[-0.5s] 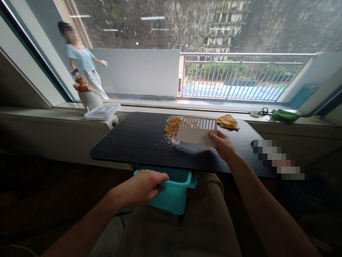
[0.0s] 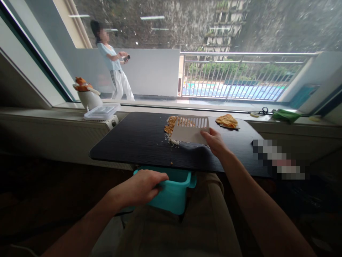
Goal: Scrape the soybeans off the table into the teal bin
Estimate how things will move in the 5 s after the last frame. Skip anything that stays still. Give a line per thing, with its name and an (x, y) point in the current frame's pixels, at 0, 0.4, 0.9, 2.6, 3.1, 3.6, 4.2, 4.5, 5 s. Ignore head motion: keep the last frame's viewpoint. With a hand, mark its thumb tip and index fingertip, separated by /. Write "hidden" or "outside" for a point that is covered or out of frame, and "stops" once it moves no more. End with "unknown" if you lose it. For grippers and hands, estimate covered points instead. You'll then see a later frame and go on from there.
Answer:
white slotted plastic scraper: (191, 131) (186, 130) (175, 134) (212, 132) (219, 136) (216, 134) (220, 156) (204, 148) (218, 137)
teal plastic bin: (167, 189) (164, 189) (154, 187) (184, 183) (185, 187) (184, 188) (184, 189) (176, 189) (177, 188)
left hand: (158, 188)/(161, 190) (154, 188)/(158, 190) (145, 188)/(149, 190) (175, 192)/(188, 189) (176, 192)/(187, 193) (176, 193)/(186, 195) (175, 192)/(185, 194) (167, 193)/(177, 195) (168, 191)/(179, 195)
right hand: (201, 132)/(200, 129) (198, 131)/(197, 128) (185, 136)/(184, 133) (220, 136)/(221, 139) (229, 138)/(229, 140) (226, 137)/(226, 139) (235, 152)/(232, 153) (217, 149)/(215, 149) (227, 139)/(228, 141)

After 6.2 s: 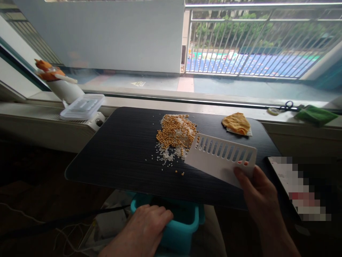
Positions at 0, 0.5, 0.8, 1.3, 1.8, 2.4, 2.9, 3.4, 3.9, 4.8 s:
white slotted plastic scraper: (221, 158) (210, 168) (200, 176) (217, 150) (214, 149) (212, 151) (214, 153) (209, 157) (213, 157) (191, 175)
teal plastic bin: (168, 221) (164, 221) (163, 222) (163, 221) (164, 220) (163, 221) (164, 220) (163, 220) (163, 220) (158, 218)
left hand: (155, 229)/(168, 232) (153, 228)/(165, 232) (151, 229)/(164, 231) (151, 230)/(165, 230) (151, 229)/(164, 231) (152, 229)/(165, 231) (153, 228)/(165, 230) (152, 228)/(165, 231) (151, 229)/(165, 230) (147, 224)/(161, 226)
right hand: (234, 167)/(233, 164) (227, 176)/(223, 171) (219, 178)/(215, 174) (228, 158)/(229, 154) (225, 156)/(225, 153) (225, 157)/(225, 154) (226, 159)/(226, 156) (224, 164)/(222, 161) (227, 164)/(226, 162) (210, 178)/(205, 176)

